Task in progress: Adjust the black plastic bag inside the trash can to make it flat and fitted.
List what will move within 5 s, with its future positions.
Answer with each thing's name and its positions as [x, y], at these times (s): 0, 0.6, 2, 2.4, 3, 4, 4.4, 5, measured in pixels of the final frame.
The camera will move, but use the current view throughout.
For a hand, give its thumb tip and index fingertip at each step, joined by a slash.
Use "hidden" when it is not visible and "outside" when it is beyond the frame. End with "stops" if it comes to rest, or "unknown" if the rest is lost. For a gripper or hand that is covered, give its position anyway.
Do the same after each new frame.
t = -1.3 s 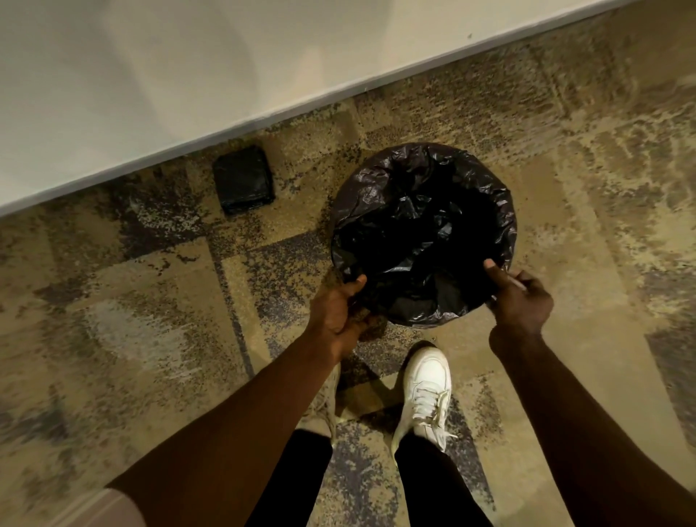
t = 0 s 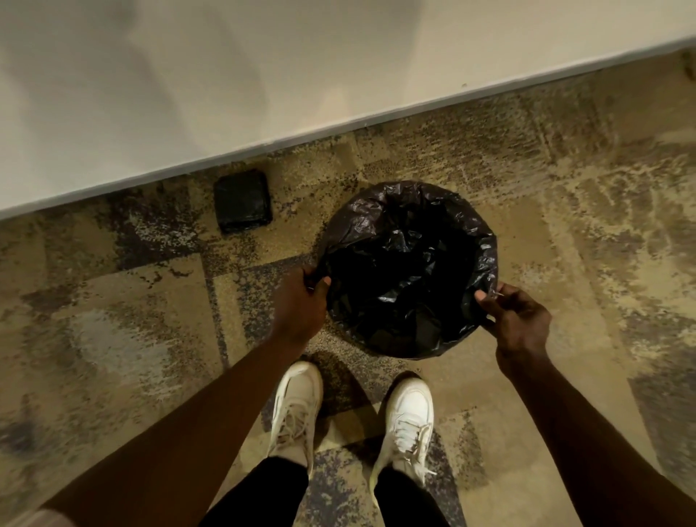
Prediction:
round trash can lined with black plastic bag: [408, 268] [369, 185] [350, 132] [351, 129] [349, 129] [346, 118] [349, 123] [350, 123]
left hand: [323, 275]/[319, 272] [282, 207]/[278, 213] [276, 150]/[273, 153] [278, 145]/[272, 151] [277, 139]/[273, 162] [314, 164]/[309, 195] [340, 185]/[329, 195] [337, 189]/[328, 192]
right hand: [478, 295]/[487, 288] [446, 200]/[454, 194] [415, 131]/[426, 124] [416, 126]/[429, 118] [417, 127]/[431, 131] [387, 174]/[394, 187] [381, 187]/[385, 184] [379, 187]/[383, 180]

